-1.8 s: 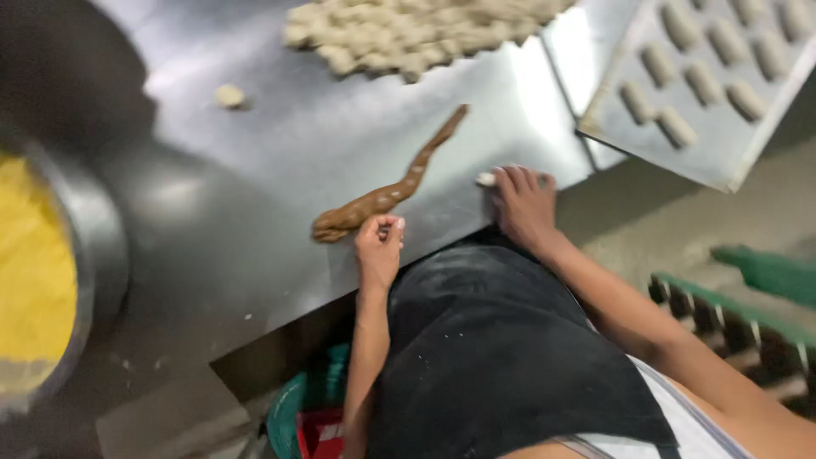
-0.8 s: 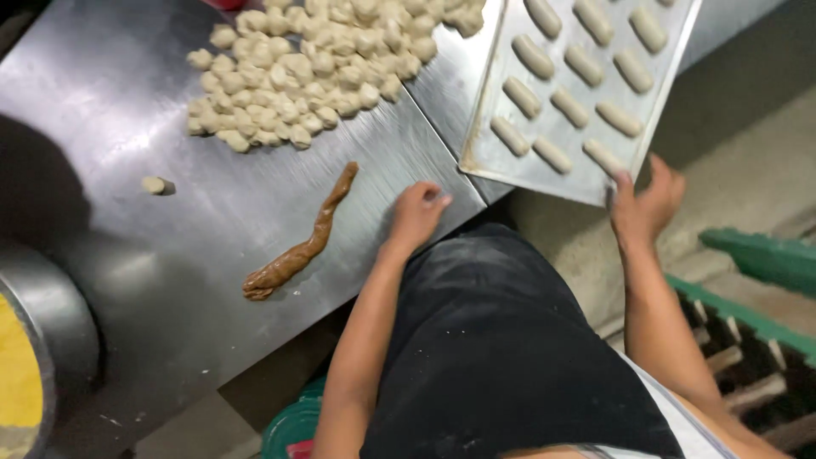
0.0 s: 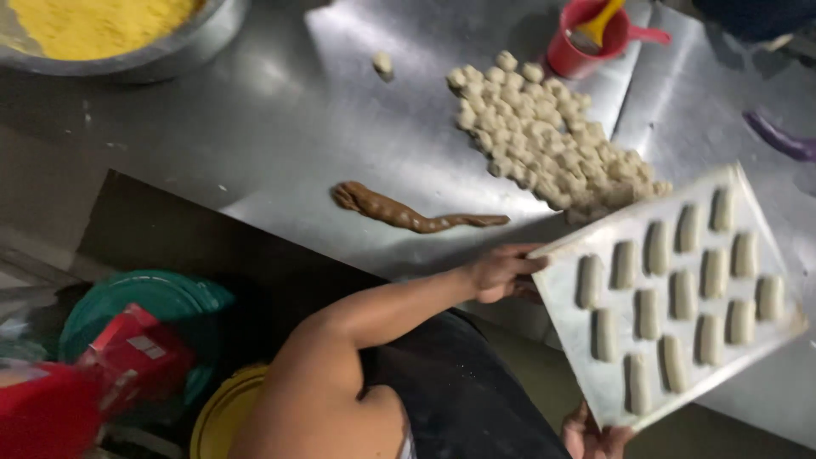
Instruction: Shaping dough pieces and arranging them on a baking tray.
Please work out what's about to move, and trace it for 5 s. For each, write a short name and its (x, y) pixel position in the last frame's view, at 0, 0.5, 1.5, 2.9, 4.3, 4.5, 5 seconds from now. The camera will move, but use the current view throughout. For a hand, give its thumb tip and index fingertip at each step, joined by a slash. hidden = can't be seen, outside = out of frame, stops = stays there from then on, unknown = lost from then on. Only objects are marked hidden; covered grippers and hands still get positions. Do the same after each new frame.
metal baking tray of dough rolls: (669, 296) (380, 79) outside outside hidden hidden hidden
pale dough roll: (639, 384) (450, 169) (360, 41) (352, 39) hidden hidden hidden
left hand: (550, 263)/(560, 259) (333, 153)/(361, 145) (270, 52)/(288, 44) (335, 138)/(337, 136) (588, 439)/(589, 434) (602, 455)/(602, 451) outside
right hand: (633, 430)/(630, 402) (453, 223)/(446, 204) (379, 145)/(383, 141) (430, 209)/(441, 189) outside outside outside

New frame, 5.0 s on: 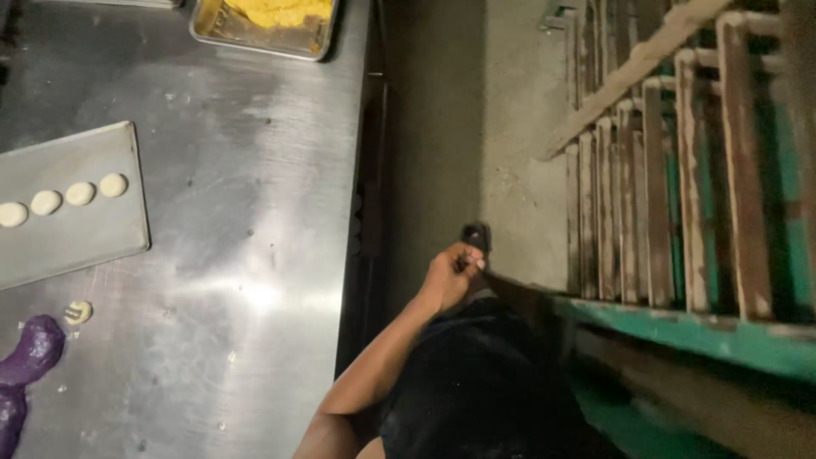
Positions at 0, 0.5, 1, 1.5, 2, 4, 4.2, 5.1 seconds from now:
few stacked empty metal baking trays: hidden outside outside outside outside outside (417, 28) (527, 288)
left hand: (481, 264)/(479, 260) (491, 208)/(479, 199) (405, 187)/(404, 189) (433, 148)/(431, 148) (410, 16)/(401, 25) (491, 34)/(487, 41) (508, 66)/(503, 66) (635, 271)/(611, 270)
right hand: (567, 364)/(564, 354) (597, 262)/(593, 265) (574, 190)/(567, 187) (553, 106)/(554, 101) outside unknown

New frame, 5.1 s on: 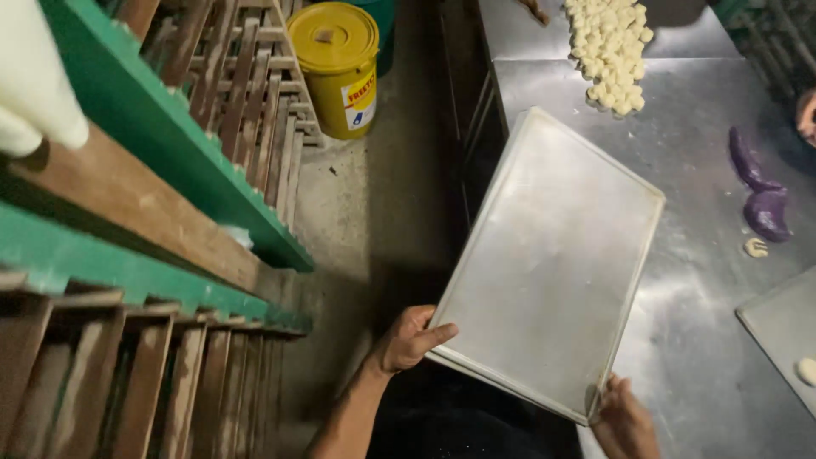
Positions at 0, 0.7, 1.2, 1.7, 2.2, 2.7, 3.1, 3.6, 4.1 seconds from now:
brown rope of filling: (533, 9) (533, 9) (533, 9) (533, 9) (533, 9) (533, 9) (533, 9) outside outside
few stacked empty metal baking trays: (551, 261) (513, 137) (536, 171) (504, 184) (538, 176) (545, 232) (528, 165) (531, 179) (531, 179)
left hand: (453, 328)/(463, 325) (423, 154)/(425, 160) (459, 135)/(454, 147) (475, 164)/(476, 178) (494, 178)/(505, 178) (498, 162)/(497, 178) (490, 167)/(484, 182) (498, 108)/(500, 104) (479, 95)/(494, 84)
right hand: (617, 377)/(588, 362) (538, 246)/(513, 249) (504, 287)/(489, 299) (453, 253)/(450, 264) (524, 265)/(538, 288) (637, 354)/(632, 386) unknown

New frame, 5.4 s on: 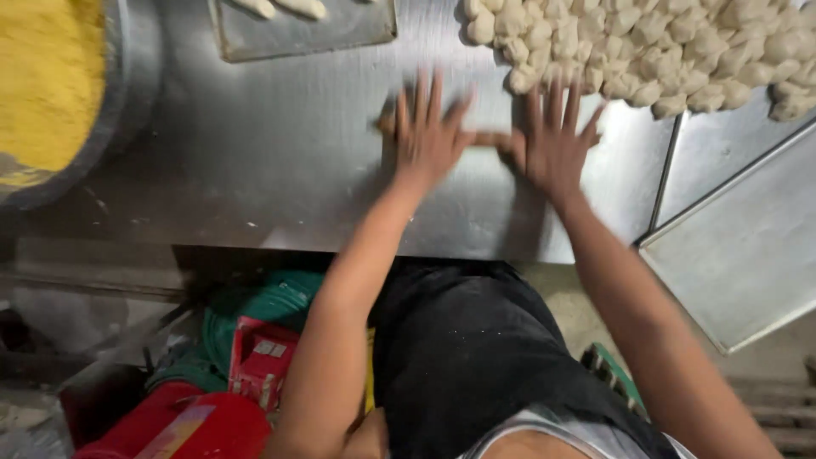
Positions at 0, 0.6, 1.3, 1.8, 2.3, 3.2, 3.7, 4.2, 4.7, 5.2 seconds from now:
brown rope of filling: (482, 138) (505, 135) (470, 132) (474, 137) (470, 133) (468, 124) (475, 134) (475, 135) (471, 134) (462, 122)
small pale dough lump: outside outside outside outside (403, 28) (324, 158) (366, 97) (363, 40) (174, 253) (174, 253)
pale dough piece: hidden hidden outside outside outside outside outside outside outside (415, 29)
left hand: (471, 128)/(472, 89) (509, 141)/(494, 103) (453, 134)/(440, 103) outside (402, 47)/(402, 33) (341, 153)/(337, 151) (339, 129)/(338, 127) (339, 100)/(338, 99) outside (427, 48)/(411, 18)
right hand: (509, 130)/(538, 84) (544, 124)/(579, 81) (554, 169)/(567, 142) (575, 158)/(582, 145) (576, 153)/(584, 140) (573, 148)/(581, 135) (588, 157)/(594, 145) (586, 152)/(592, 141) (576, 137)/(584, 118) (578, 129)/(581, 114)

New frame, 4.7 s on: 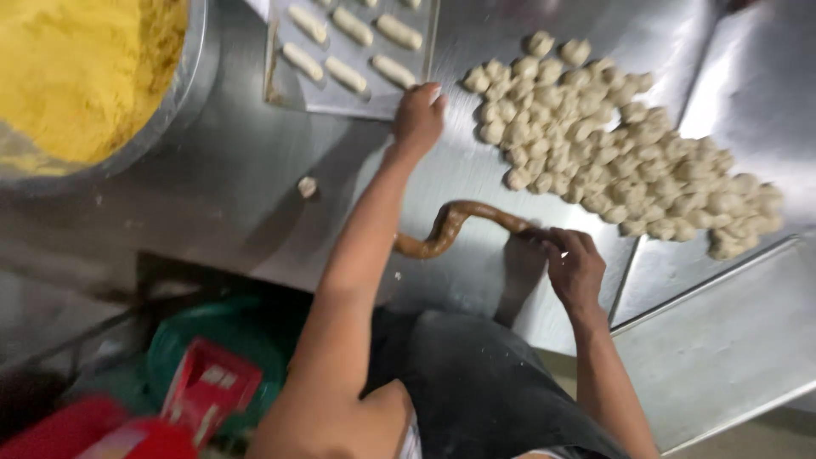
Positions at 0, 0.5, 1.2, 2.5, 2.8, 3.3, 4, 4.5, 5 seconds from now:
brown rope of filling: (456, 209) (450, 194) (424, 162) (424, 162) (417, 166) (431, 179) (466, 175) stops
pale dough piece: (477, 80) (421, 131) (372, 316) (420, 246) (420, 263) (431, 239) (511, 282) (564, 299) (551, 264)
left hand: (445, 96)/(437, 89) (429, 141)/(419, 112) (369, 298)/(359, 286) (425, 231)/(426, 219) (423, 249)/(422, 230) (429, 227)/(427, 209) (518, 274)/(526, 262) (554, 274)/(558, 258) (543, 249)/(534, 231)
right hand: (546, 245)/(556, 230) (549, 238)/(554, 225) (564, 247)/(566, 238) (536, 219)/(540, 202) (517, 222)/(515, 212) (524, 235)/(530, 232) (554, 291)/(555, 284) (567, 290)/(563, 266) (557, 266)/(551, 255)

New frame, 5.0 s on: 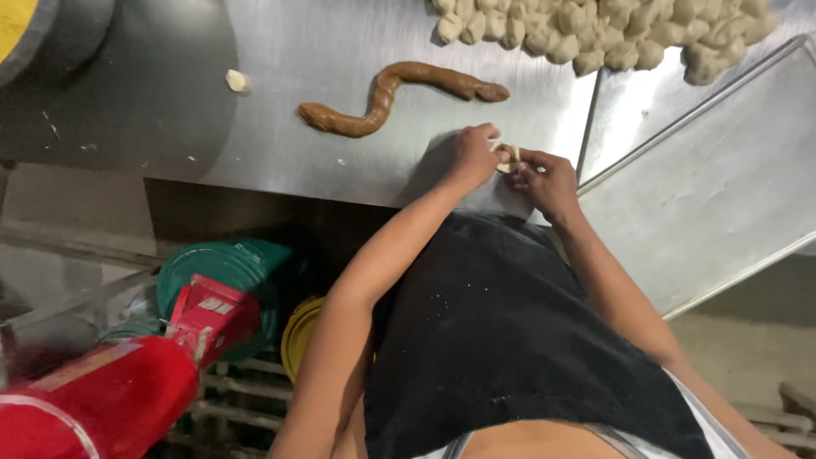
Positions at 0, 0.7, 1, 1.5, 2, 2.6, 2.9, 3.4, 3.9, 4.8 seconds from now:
pale dough piece: (507, 157) (509, 154) (537, 146) (539, 147) (525, 163) (524, 150) (531, 150) (518, 183) (531, 149) (705, 125)
left hand: (509, 154)/(497, 136) (494, 174)/(513, 167) (474, 157)/(475, 141) (491, 165)/(490, 158) (523, 156)/(520, 149) (515, 151)/(523, 136) (518, 154)/(526, 137) (463, 171)/(448, 154) (362, 177)/(351, 173) (406, 161)/(400, 157)
right hand: (518, 164)/(512, 155) (525, 159)/(526, 150) (519, 99)/(550, 59) (523, 120)/(557, 84) (525, 159)/(537, 149) (543, 158)/(538, 138) (540, 161)/(536, 137) (499, 208)/(526, 177) (502, 173)/(547, 141) (717, 128)/(709, 106)

